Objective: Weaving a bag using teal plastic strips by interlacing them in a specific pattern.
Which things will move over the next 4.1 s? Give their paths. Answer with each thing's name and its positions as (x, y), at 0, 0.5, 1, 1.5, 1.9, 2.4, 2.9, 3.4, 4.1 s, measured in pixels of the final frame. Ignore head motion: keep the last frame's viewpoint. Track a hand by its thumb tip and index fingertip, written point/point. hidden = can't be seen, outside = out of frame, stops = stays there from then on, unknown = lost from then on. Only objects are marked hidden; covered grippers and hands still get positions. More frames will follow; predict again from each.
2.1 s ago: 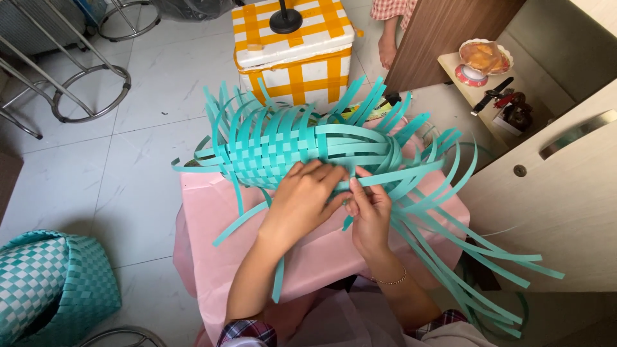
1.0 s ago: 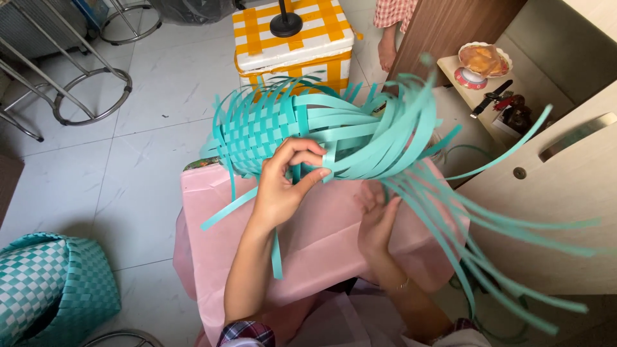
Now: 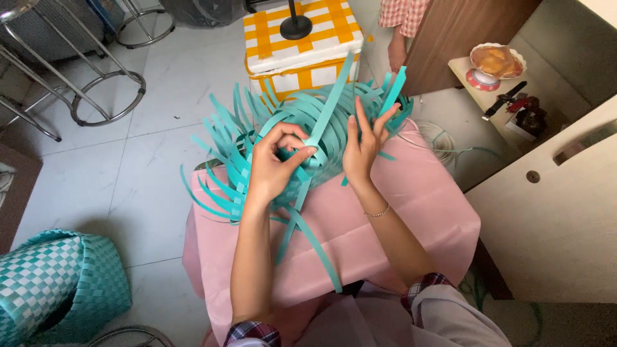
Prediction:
partly woven teal plastic bag with loose strips: (299, 149) (308, 151) (312, 158) (311, 155) (309, 156) stops
left hand: (314, 148)/(305, 138) (296, 134)/(283, 135) (310, 136)/(288, 132) (306, 135)/(287, 132) (308, 134)/(291, 127) (283, 121)/(284, 108) (294, 129)/(289, 117) (285, 123)/(274, 120) (291, 128)/(292, 135)
right hand: (351, 118)/(357, 98) (346, 129)/(342, 114) (323, 132)/(320, 119) (312, 125)/(315, 116) (302, 126)/(310, 112) (304, 127)/(308, 105) (300, 133)/(294, 102) (298, 129)/(308, 86) (310, 124)/(312, 97)

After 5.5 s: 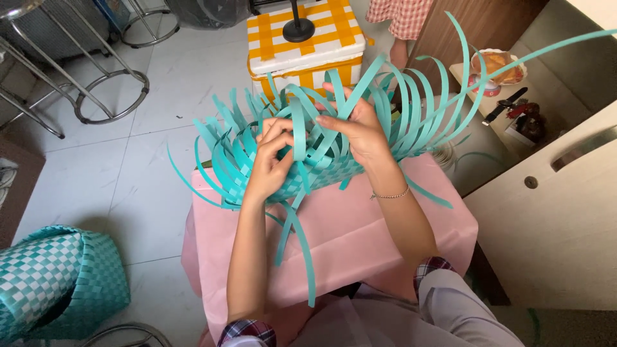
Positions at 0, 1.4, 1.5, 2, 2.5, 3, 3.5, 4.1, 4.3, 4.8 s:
left hand: (302, 144)/(303, 152) (304, 130)/(295, 128) (307, 130)/(294, 132) (304, 135)/(307, 134) (282, 127)/(271, 115) (289, 135)/(273, 108) (279, 139)/(262, 127) (285, 132)/(267, 124) (294, 133)/(280, 121) (270, 125)/(276, 111)
right hand: (317, 119)/(325, 84) (313, 129)/(311, 108) (313, 128)/(313, 111) (311, 137)/(313, 121) (311, 142)/(314, 122) (311, 136)/(315, 115) (313, 133)/(316, 112) (312, 135)/(313, 109) (310, 138)/(311, 107) (310, 138)/(310, 116)

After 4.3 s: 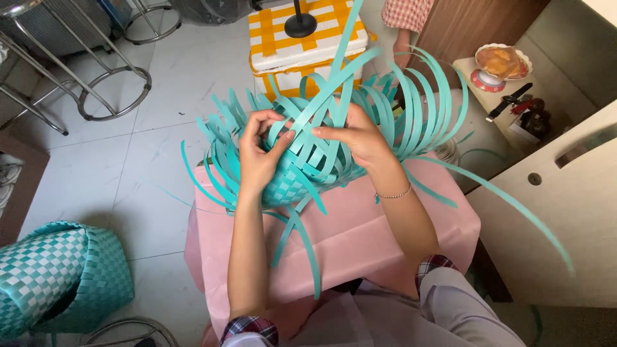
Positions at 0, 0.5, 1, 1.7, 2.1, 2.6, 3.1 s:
left hand: (295, 129)/(281, 117) (271, 121)/(276, 107) (274, 119)/(280, 107) (279, 128)/(275, 118) (280, 129)/(274, 118) (279, 125)/(273, 120) (276, 123)/(270, 117)
right hand: (311, 134)/(312, 103) (311, 134)/(310, 112) (309, 136)/(306, 118) (324, 108)/(325, 83) (325, 103)/(327, 87) (333, 100)/(334, 88) (334, 98)/(334, 86)

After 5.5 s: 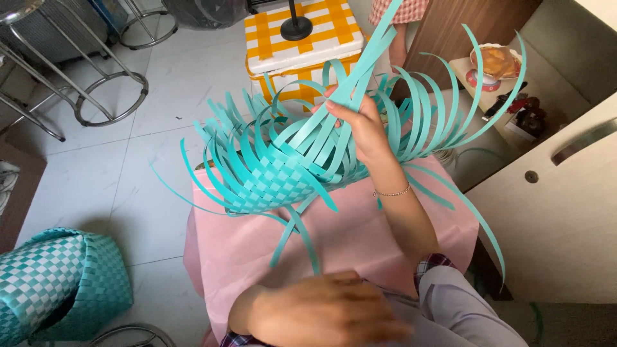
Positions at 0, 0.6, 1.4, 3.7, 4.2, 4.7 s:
partly woven teal plastic bag with loose strips: (304, 162) (311, 164) (310, 167) (301, 168) (294, 173) (301, 171)
left hand: (387, 327)/(398, 329) (306, 151)/(298, 133) (306, 154)/(304, 154) unknown
right hand: (326, 104)/(324, 96) (318, 125)/(312, 119) (319, 128)/(311, 120) (324, 124)/(352, 142) (316, 127)/(349, 138) (319, 125)/(359, 140)

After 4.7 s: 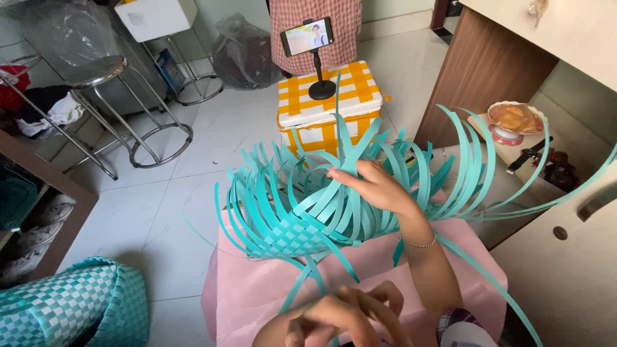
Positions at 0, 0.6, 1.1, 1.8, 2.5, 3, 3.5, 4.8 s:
partly woven teal plastic bag with loose strips: (316, 212) (330, 210) (338, 207) (340, 209) (333, 206) (328, 203) (322, 206) (323, 200)
left hand: outside (328, 186)/(328, 168) (345, 212)/(338, 186) (327, 184)/(325, 159) (309, 177)/(300, 150) (299, 173)/(290, 153) (303, 172)/(293, 152) (330, 216)/(317, 198)
right hand: (334, 173)/(369, 187) (343, 171)/(339, 167) (341, 162)/(339, 153) (366, 156)/(375, 170) (338, 189)/(342, 186) (337, 189)/(342, 184) (330, 193)/(335, 184) (335, 212)/(340, 184)

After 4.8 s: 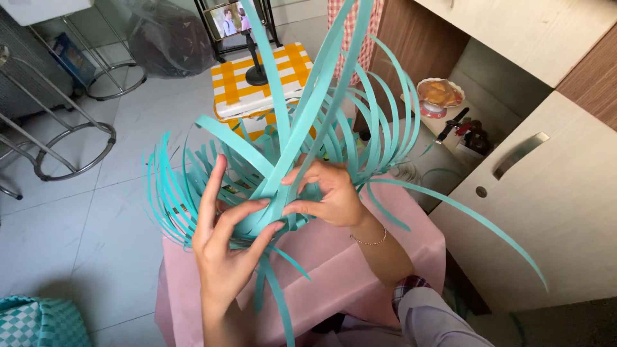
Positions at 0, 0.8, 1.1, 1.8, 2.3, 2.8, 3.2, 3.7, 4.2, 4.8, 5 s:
partly woven teal plastic bag with loose strips: (270, 200) (271, 208) (271, 207) (266, 207) (250, 203) (250, 204) (254, 205) (260, 205) (264, 205) stops
left hand: (279, 218)/(263, 201) (264, 202)/(244, 177) (265, 206)/(250, 174) (244, 183)/(226, 162) (226, 174)/(201, 158) (231, 171)/(212, 158) (245, 177)/(232, 158) (245, 178)/(239, 160) (250, 185)/(239, 157) (253, 182)/(237, 154) (255, 183)/(243, 159)
right hand: (285, 210)/(286, 181) (264, 197)/(265, 153) (263, 198)/(262, 150) (274, 179)/(276, 138) (267, 186)/(266, 172) (256, 193)/(255, 163) (254, 199)/(256, 169) (262, 189)/(268, 168) (267, 179)/(275, 166) (266, 172)/(264, 160) (270, 173)/(264, 152)

